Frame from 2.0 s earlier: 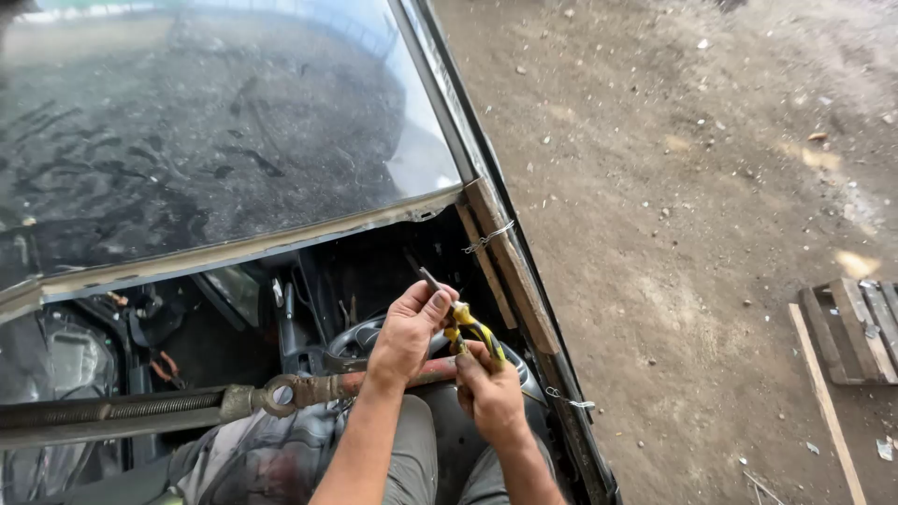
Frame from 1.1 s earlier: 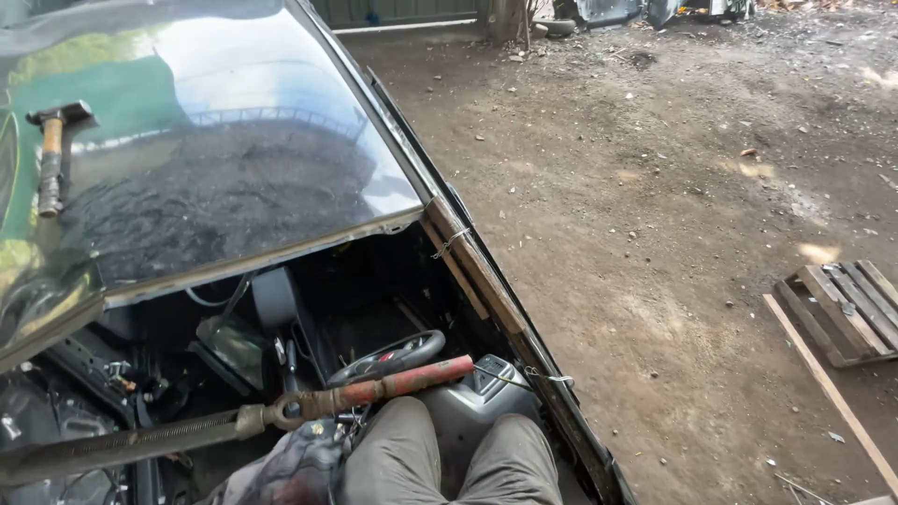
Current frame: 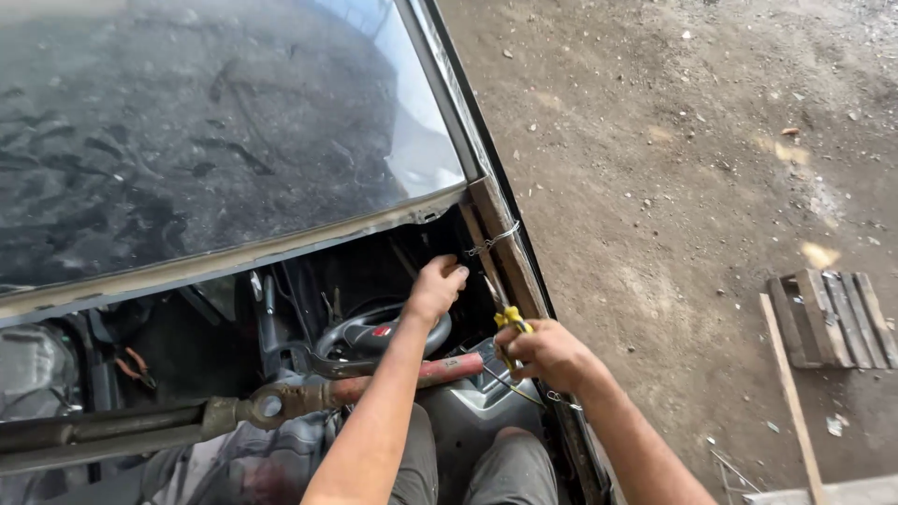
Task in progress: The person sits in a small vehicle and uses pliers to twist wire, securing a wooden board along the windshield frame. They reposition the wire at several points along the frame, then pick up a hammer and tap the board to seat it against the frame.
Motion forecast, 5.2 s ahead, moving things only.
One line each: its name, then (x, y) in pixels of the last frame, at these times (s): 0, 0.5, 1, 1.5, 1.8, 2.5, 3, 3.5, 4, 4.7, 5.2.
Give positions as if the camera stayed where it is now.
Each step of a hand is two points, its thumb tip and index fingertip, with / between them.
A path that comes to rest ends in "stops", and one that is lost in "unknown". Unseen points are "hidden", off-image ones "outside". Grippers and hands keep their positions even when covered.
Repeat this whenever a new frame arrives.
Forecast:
yellow and black pliers: (511, 324) (503, 286) (499, 292) (492, 279) (490, 272) (490, 271) (505, 301) (496, 296) (492, 294) (483, 289) (481, 285)
twisted metal tie wire: (494, 240) (487, 249) (491, 255) (493, 250) (492, 253) (492, 248) (508, 256) (513, 261) (519, 275) (520, 276) (514, 280)
left hand: (464, 267)/(460, 258) (470, 265)/(472, 264) (473, 269)/(471, 265) (485, 272)/(488, 272) (484, 272)/(491, 276) (480, 264)/(486, 265) (506, 287)/(501, 288) (509, 303)/(496, 286) (500, 300)/(490, 282) (496, 298)/(483, 286) (489, 287)/(489, 277)
right hand: (512, 346)/(499, 339) (505, 296)/(507, 309) (500, 304)/(506, 314) (491, 291)/(507, 306) (491, 283)/(505, 295) (479, 287)/(494, 302) (488, 315)/(491, 311) (483, 313)/(481, 313) (466, 311)/(464, 301) (463, 299)/(447, 293) (440, 306)/(440, 299)

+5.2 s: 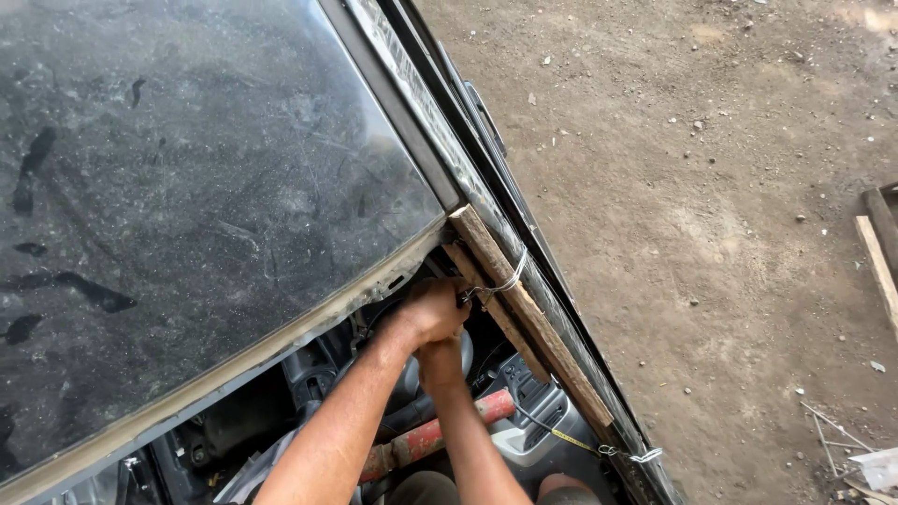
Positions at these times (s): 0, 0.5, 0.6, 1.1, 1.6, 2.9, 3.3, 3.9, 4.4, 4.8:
yellow and black pliers: (460, 299) (462, 296) (463, 295) (461, 296) (459, 296) (425, 308) (425, 310) (427, 311) (419, 321) (415, 308)
twisted metal tie wire: (500, 288) (499, 288) (500, 287) (501, 285) (503, 288) (491, 294) (489, 293) (489, 291) (483, 296) (478, 290)
left hand: (466, 308)/(467, 290) (468, 303)/(464, 285) (468, 300)/(463, 283) (470, 298)/(454, 283) (461, 304)/(447, 296) (425, 330)/(417, 305) (413, 325)/(405, 299) (415, 339)/(401, 326) (407, 341)/(395, 299) (400, 326)/(388, 289)
right hand: (416, 330)/(417, 316) (410, 326)/(418, 318) (408, 322)/(417, 316) (399, 303)/(412, 303) (399, 312)/(401, 286) (416, 419)/(426, 378) (500, 365)/(545, 287) (498, 354)/(541, 294) (426, 314)/(400, 323) (416, 283)/(382, 282)

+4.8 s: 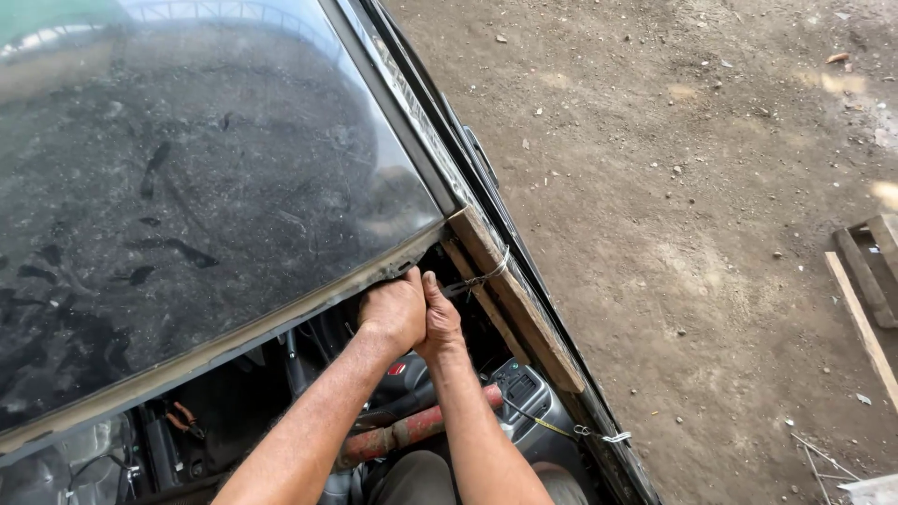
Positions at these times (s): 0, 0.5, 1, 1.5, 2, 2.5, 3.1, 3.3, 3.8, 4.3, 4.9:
yellow and black pliers: (429, 293) (412, 307) (415, 313) (416, 311) (424, 312) (418, 309) (423, 318) stops
left hand: (417, 309)/(406, 278) (417, 345)/(398, 329) (419, 348)/(401, 320) (404, 335)/(397, 319) (420, 338)/(417, 344) (420, 339)/(408, 344) (409, 328)/(405, 318) (410, 326)/(403, 313) (425, 350)/(415, 343) (431, 349)/(432, 332) (427, 357)/(424, 349)
right hand: (430, 272)/(401, 272) (421, 280)/(410, 288) (421, 286)/(414, 295) (424, 291)/(434, 305) (425, 299)/(420, 309) (422, 276)/(423, 284) (430, 284)/(437, 298) (434, 285)/(441, 301) (440, 288)/(447, 302) (426, 284)/(424, 290) (426, 275)/(432, 291)

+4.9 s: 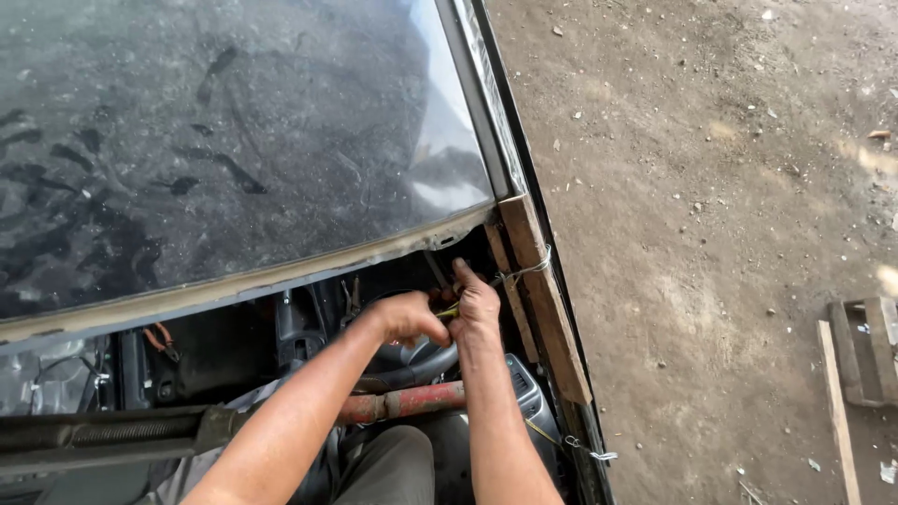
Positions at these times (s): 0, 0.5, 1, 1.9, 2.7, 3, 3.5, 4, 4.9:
yellow and black pliers: (448, 309) (453, 303) (450, 308) (453, 308) (452, 304) (453, 301) (455, 291) (459, 292) (452, 301)
left hand: (442, 341)/(438, 332) (445, 318)/(436, 324) (448, 331)/(454, 317) (457, 339)/(461, 323) (458, 342)/(454, 329) (454, 336)/(444, 317) (447, 323)/(455, 314) (456, 326)/(460, 318) (448, 313)/(448, 315)
right hand: (459, 260)/(461, 277) (460, 265)/(461, 275) (459, 263)/(460, 276) (463, 266)/(468, 282) (467, 263)/(460, 281) (468, 266)/(462, 281) (469, 271)/(462, 275) (470, 270)/(469, 276) (464, 278)/(455, 284)

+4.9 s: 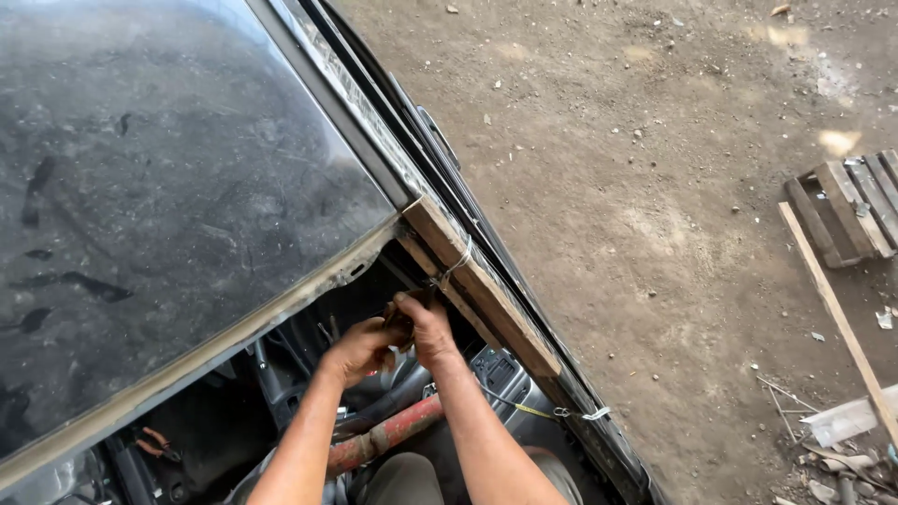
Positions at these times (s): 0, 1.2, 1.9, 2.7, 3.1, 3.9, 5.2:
yellow and black pliers: (400, 320) (416, 319) (421, 315) (422, 320) (421, 328) (421, 324) (467, 450)
left hand: (400, 333)/(403, 334) (399, 326)/(399, 323) (409, 303)/(412, 314) (410, 312)/(406, 309) (404, 305)/(387, 299) (401, 309)/(411, 323) (439, 380)/(434, 374)
right hand: (401, 295)/(396, 303) (400, 342)/(397, 346) (406, 326)/(399, 341) (406, 338)/(410, 341) (408, 332)/(401, 317) (407, 337)/(406, 348) (455, 474)/(462, 464)

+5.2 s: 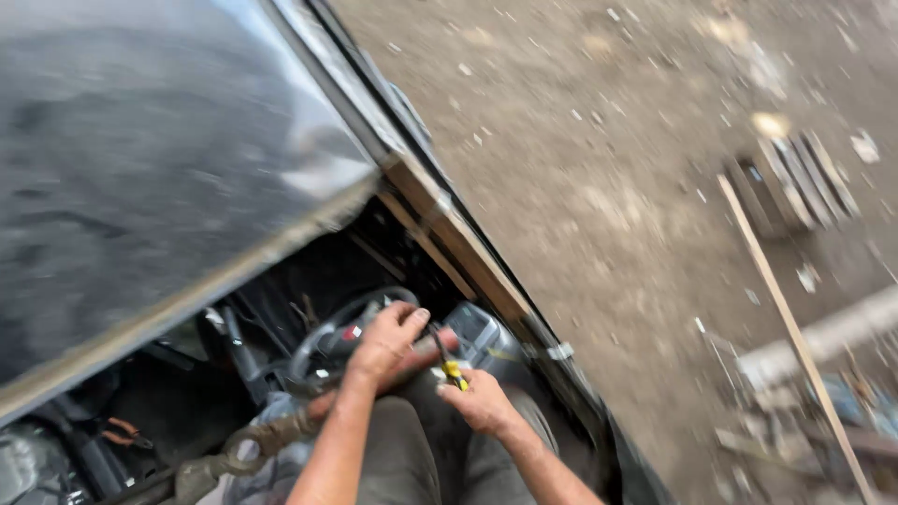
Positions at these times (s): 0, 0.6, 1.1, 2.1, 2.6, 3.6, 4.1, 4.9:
yellow and black pliers: (453, 372) (510, 470) (457, 454) (503, 370) (508, 374) (491, 358) (488, 348) (496, 353)
metal tie wire loop: (557, 352) (557, 352) (568, 356) (586, 365) (551, 314) stops
black car door: (422, 150) (422, 150) (422, 150) (422, 150) (437, 151) (459, 162) (459, 157) (471, 165)
left hand: (424, 311)/(419, 310) (504, 437)/(504, 436) (471, 407)/(466, 408) (512, 338)/(505, 325) (523, 343)/(519, 341) (493, 326)/(495, 329) (491, 317)/(492, 317) (506, 326)/(510, 328)
right hand: (444, 391)/(450, 386) outside/(516, 472) (572, 335)/(571, 352) (577, 351)/(571, 347) (536, 279)/(541, 279) (532, 257)/(538, 264) stops

